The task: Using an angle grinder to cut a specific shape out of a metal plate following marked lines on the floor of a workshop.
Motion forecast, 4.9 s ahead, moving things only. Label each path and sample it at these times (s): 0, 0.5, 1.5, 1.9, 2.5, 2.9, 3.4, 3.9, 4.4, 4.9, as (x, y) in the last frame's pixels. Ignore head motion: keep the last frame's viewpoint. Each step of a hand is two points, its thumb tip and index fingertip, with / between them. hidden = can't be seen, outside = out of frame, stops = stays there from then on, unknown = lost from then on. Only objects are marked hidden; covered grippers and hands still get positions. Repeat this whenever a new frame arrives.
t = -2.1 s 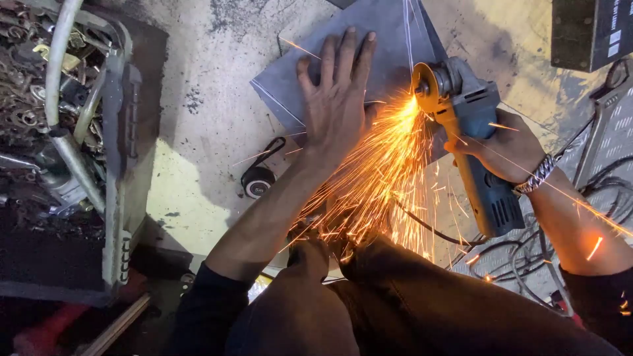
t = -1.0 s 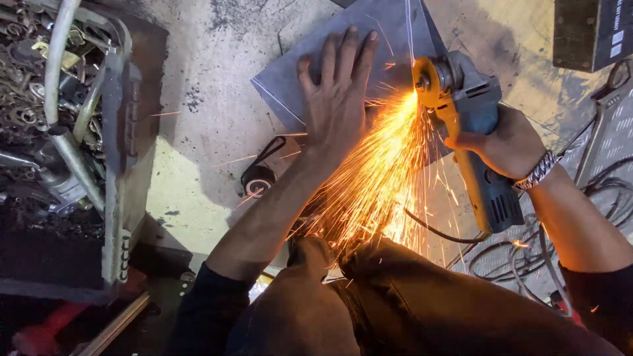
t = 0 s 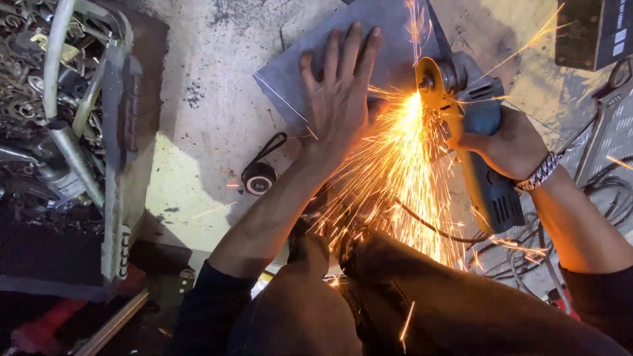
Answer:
teal angle grinder: (479, 139) (478, 145) (473, 151) (473, 154) stops
right hand: (459, 146)/(465, 131) (458, 152)/(467, 137) (455, 158)/(469, 146) (456, 161)/(468, 148) (458, 167)/(474, 150) (458, 166)/(465, 146) stops

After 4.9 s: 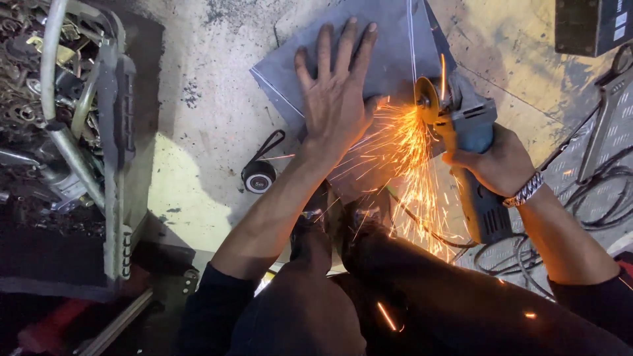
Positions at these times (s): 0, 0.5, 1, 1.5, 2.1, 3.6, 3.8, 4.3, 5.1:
teal angle grinder: (472, 153) (473, 135) (469, 128) (465, 118) (465, 113) (471, 94) (472, 94) (469, 88) (472, 84)
left hand: (382, 97)/(370, 26) (381, 95)/(370, 26) (363, 88)/(366, 24) (358, 86)/(363, 19) (368, 92)/(365, 18) (356, 80)/(366, 17) (360, 78)/(365, 19) (357, 82)/(361, 18) (360, 76)/(366, 19)
right hand: (454, 161)/(465, 147) (459, 141)/(464, 123) (447, 137)/(464, 118) (448, 123)/(458, 108) (448, 120)/(463, 109) (450, 104)/(466, 91) (448, 104)/(461, 90) (449, 100)/(464, 82) (449, 97)/(466, 79)

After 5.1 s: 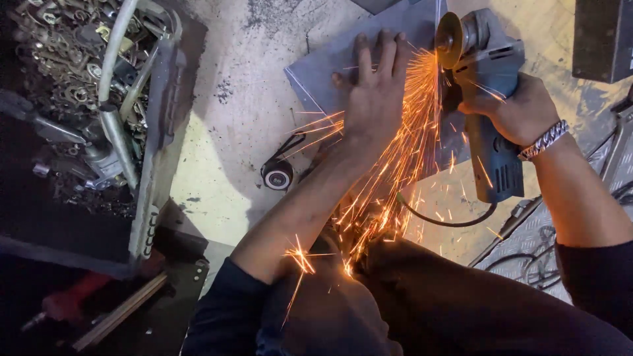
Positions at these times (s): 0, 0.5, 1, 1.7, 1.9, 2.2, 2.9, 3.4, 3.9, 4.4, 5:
teal angle grinder: (491, 100) (492, 95) (492, 89) (491, 86) (491, 85) (493, 83) (498, 70) (498, 67) (499, 63) (498, 60) (500, 47)
right hand: (469, 110)/(485, 95) (472, 105)/(490, 91) (469, 84)/(481, 87) (471, 93)/(491, 82) (470, 95)/(487, 81) (475, 90)/(487, 74) (479, 81)/(503, 68) (478, 77)/(494, 61) (479, 73)/(500, 53) (478, 69)/(502, 50) (477, 58)/(491, 44)

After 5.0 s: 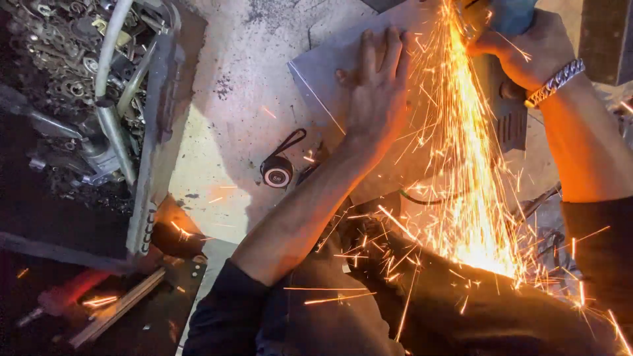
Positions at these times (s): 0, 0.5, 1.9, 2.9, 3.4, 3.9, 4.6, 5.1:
teal angle grinder: (500, 38) (501, 56) (538, 137) (522, 163) (567, 143) (628, 109) (591, 39) (606, 30)
gray metal plate with marked lines: (394, 74) (394, 74) (394, 74) (450, 96) (474, 76) (485, 69) (475, 64) (471, 62)
left hand: (396, 84)/(402, 31) (389, 77)/(400, 30) (407, 97)/(404, 21) (467, 87)/outside (457, 83)/(475, 1) (460, 83)/(495, 4) (457, 78)/(494, 6) (468, 57)/(497, 5)
right hand: (478, 49)/(491, 35) (475, 69)/(495, 50) (525, 140)/(535, 129) (531, 162)/(515, 156) (571, 137)/(559, 138) (613, 107)/(625, 89) (568, 36)/(586, 15) (588, 32)/(594, 17)

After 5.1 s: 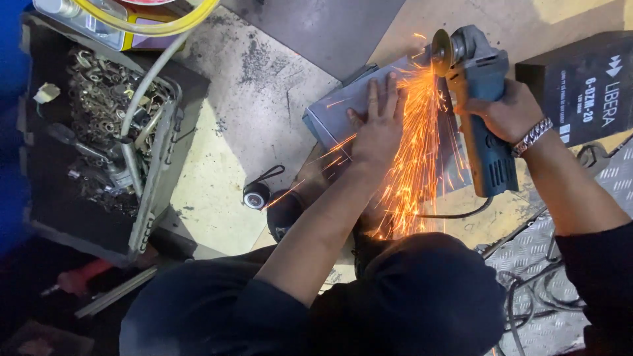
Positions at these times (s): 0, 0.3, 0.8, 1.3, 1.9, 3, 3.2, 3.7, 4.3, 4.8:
teal angle grinder: (483, 109) (483, 105) (475, 115) (479, 121) (475, 123) (477, 119) (478, 120) (476, 135) (474, 143) (478, 129)
left hand: (387, 124)/(402, 88) (383, 124)/(400, 92) (380, 117)/(394, 91) (383, 122)/(393, 89) (382, 122)/(394, 91) (384, 127)/(395, 95) (390, 125)/(397, 95) (385, 125)/(399, 93) (378, 125)/(398, 89) (383, 127)/(389, 107)
right hand: (466, 110)/(476, 99) (464, 109)/(475, 96) (491, 88)/(465, 88) (461, 123)/(474, 115) (458, 123)/(470, 113) (459, 123)/(468, 116) (461, 123)/(470, 118) (457, 136)/(475, 126) (456, 144)/(472, 134) (460, 132)/(475, 127)

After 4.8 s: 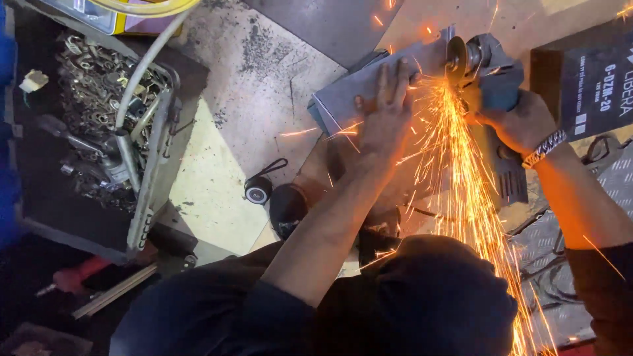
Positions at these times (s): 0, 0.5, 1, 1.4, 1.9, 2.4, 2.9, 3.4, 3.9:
teal angle grinder: (494, 117) (493, 122) (490, 123) (489, 126) (492, 139) (494, 143) (492, 149) (492, 160) (489, 175)
left hand: (394, 114)/(401, 92) (395, 113)/(414, 75) stops
right hand: (475, 120)/(491, 114) (479, 123)/(484, 117) (474, 126)/(484, 114) (473, 128)/(485, 118) (475, 139)/(488, 133) (480, 145)/(492, 138) (478, 148)/(488, 143) (474, 161)/(489, 154) (473, 175)/(486, 166)

